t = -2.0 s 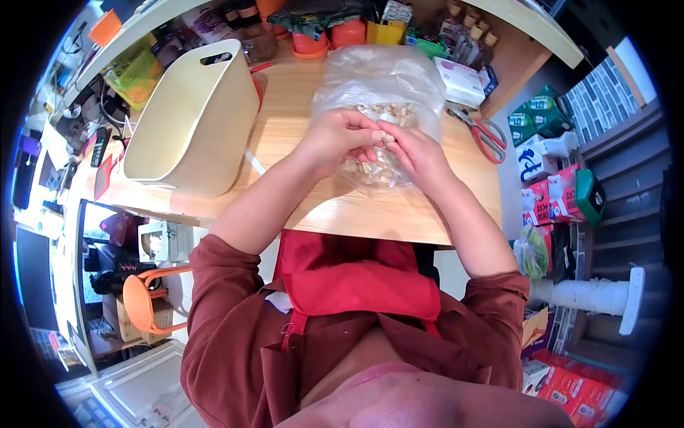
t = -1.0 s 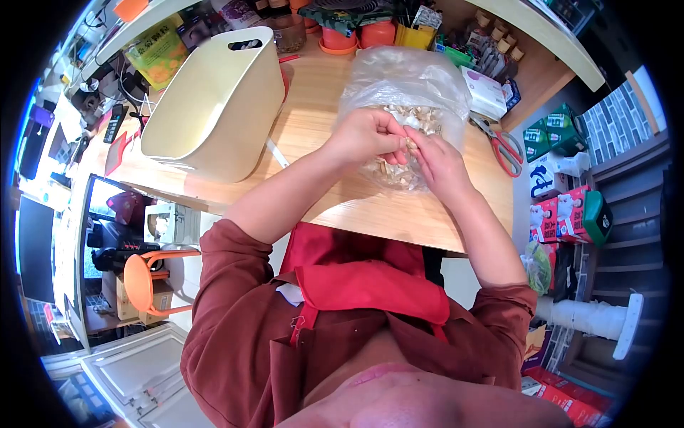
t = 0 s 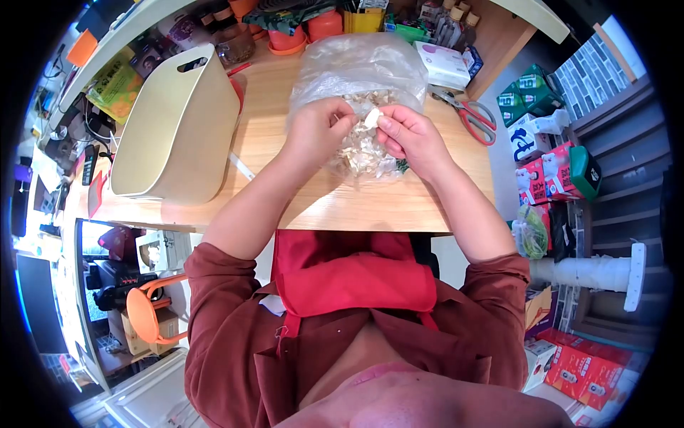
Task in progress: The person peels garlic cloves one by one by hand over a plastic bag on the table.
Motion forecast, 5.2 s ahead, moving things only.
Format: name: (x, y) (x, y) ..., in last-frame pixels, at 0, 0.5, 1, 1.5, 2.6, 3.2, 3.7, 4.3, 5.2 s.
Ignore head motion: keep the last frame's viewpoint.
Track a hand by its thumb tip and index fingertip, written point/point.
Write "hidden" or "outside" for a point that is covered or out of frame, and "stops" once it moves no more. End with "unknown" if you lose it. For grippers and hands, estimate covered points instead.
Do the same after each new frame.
garlic clove: (372, 118) (368, 126) (367, 127) (366, 128) (375, 120) (373, 124) (369, 128) (366, 132) (366, 126)
left hand: (352, 121)/(351, 115) (361, 123)/(365, 117) (361, 125)/(364, 121) (356, 127)/(364, 121) (361, 118)/(367, 103) (366, 127)/(366, 117) (366, 130)/(364, 120) (355, 134)/(361, 125) (355, 132)/(362, 120)
right hand: (382, 119)/(372, 118) (369, 132)/(367, 125) (365, 135)/(370, 127) (365, 134)/(368, 129) (382, 119)/(369, 112) (370, 138)/(369, 118) stops

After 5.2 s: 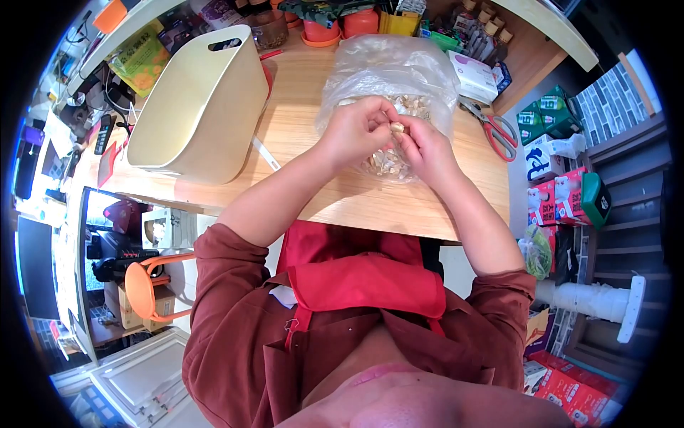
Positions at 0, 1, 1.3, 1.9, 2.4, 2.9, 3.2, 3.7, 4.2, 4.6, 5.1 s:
garlic clove: (397, 127) (403, 121) (402, 121) (402, 126) (399, 131) (400, 130) (401, 130) (402, 128) (401, 129) (400, 130) (412, 120)
left hand: (385, 131)/(394, 121) (392, 123)/(395, 101) (393, 129)/(397, 110) (397, 128)/(395, 121) (393, 131)/(393, 120) (393, 130)/(394, 117) (396, 132)/(396, 116) (392, 132)/(388, 130) (393, 131)/(388, 130) (387, 134)/(386, 132) (372, 120)/(373, 119)

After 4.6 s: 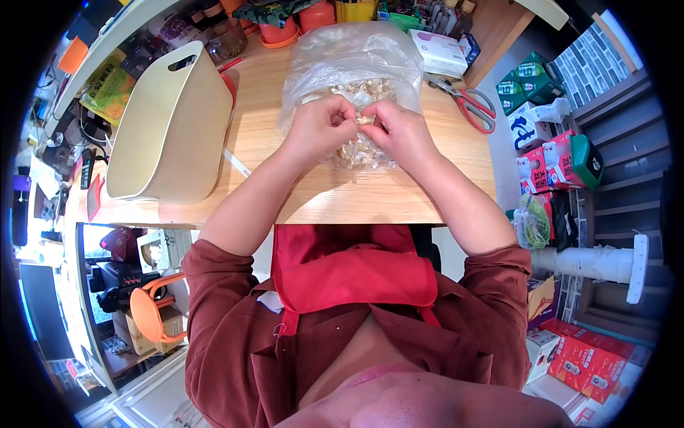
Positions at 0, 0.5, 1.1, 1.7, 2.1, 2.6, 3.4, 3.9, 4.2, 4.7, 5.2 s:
garlic clove: (364, 119) (375, 107) (368, 117) (364, 117) (363, 121) (361, 121) (363, 122) (365, 114) (382, 99) (371, 112) (365, 118)
left hand: (352, 124)/(351, 122) (335, 113)/(336, 112) (357, 120)/(356, 112) (356, 120)/(360, 114) (358, 119)/(354, 114) (353, 121)/(351, 113) (355, 121)/(353, 118) (344, 114)/(345, 115) (339, 107)/(339, 109) (351, 112)/(354, 99) (358, 120)/(355, 115)
right hand: (364, 128)/(371, 114) (367, 119)/(372, 103) (360, 127)/(365, 112) (366, 127)/(365, 111) (363, 130)/(364, 116) (363, 132)/(362, 116) (364, 131)/(364, 117) (366, 124)/(363, 108) (380, 111)/(375, 95) (377, 111)/(370, 111) (364, 128)/(365, 114)

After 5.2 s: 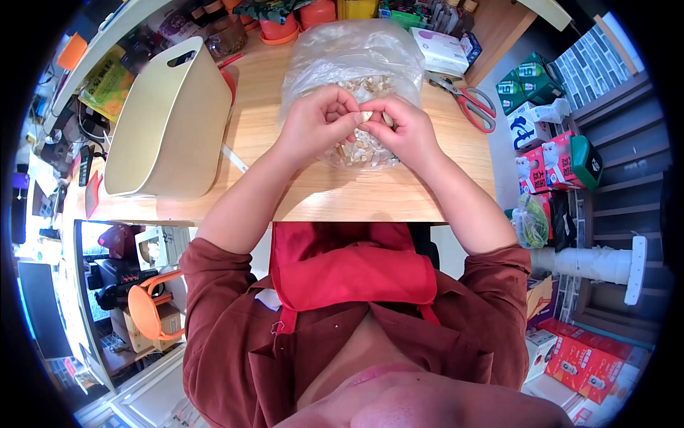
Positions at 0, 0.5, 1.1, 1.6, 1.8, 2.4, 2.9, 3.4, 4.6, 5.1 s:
left hand: (359, 117)/(356, 113) (358, 118)/(355, 113) (360, 120)/(355, 114) (358, 120)/(355, 114) (358, 120)/(355, 115) (356, 121)/(355, 114) (345, 118)/(351, 111) (356, 113)/(358, 103) (354, 112)/(353, 103) (363, 117)/(357, 105)
right hand: (364, 126)/(366, 111) (364, 127)/(366, 113) (365, 128)/(367, 113) (366, 129)/(366, 113) (366, 129)/(366, 113) (365, 129)/(366, 114) (366, 118)/(368, 106) (383, 105)/(374, 105) stops

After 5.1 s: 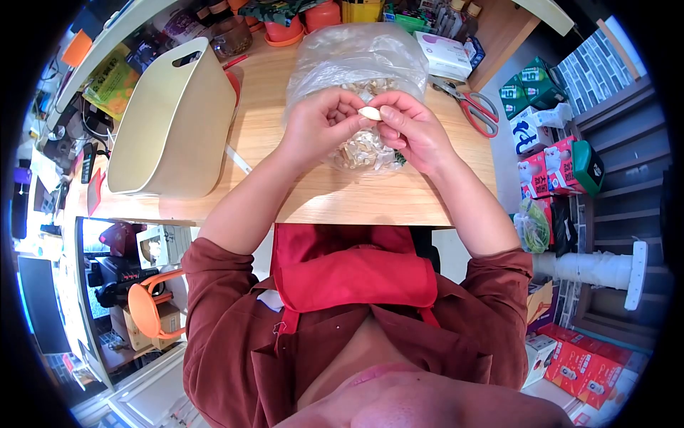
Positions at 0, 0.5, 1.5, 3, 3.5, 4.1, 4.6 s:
left hand: (367, 121)/(361, 108) (362, 114)/(364, 111) (360, 115)/(359, 107) (346, 103)/(347, 87) (361, 112)/(360, 107) (349, 107)/(347, 105) (352, 109)/(358, 95)
right hand: (388, 111)/(375, 104) (380, 119)/(374, 105) (378, 120)/(375, 107) (375, 115)/(374, 103) (369, 122)/(369, 109) (389, 105)/(382, 103) (180, 110)/(176, 108)

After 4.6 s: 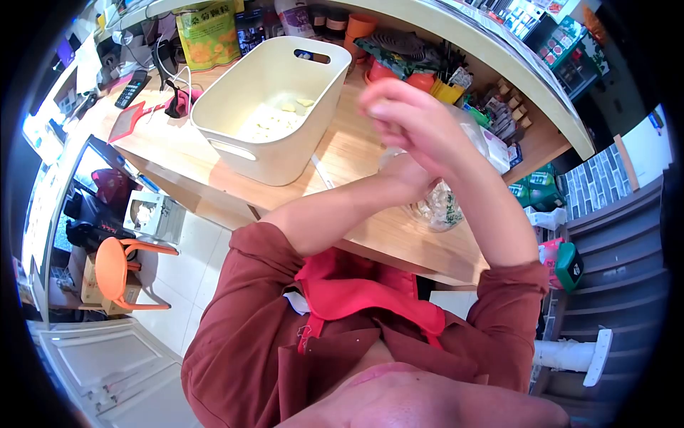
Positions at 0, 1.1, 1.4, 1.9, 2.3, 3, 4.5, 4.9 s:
partial garlic bulb: hidden hidden hidden hidden (434, 170) (445, 173) (456, 171) (454, 172)
left hand: (441, 172)/(448, 164) (431, 211)/(428, 197) (427, 214)/(427, 200) (429, 213)/(434, 204) (439, 168)/(437, 166) (443, 165)/(441, 162) (436, 161)/(437, 156) (443, 171)/(455, 159)
right hand: (374, 107)/(363, 102) (521, 388)/(471, 403) (538, 361)/(489, 379) (542, 303)/(501, 308) (453, 177)/(452, 177) (446, 171)/(440, 182) (468, 162)/(449, 181) (468, 162)/(448, 183)

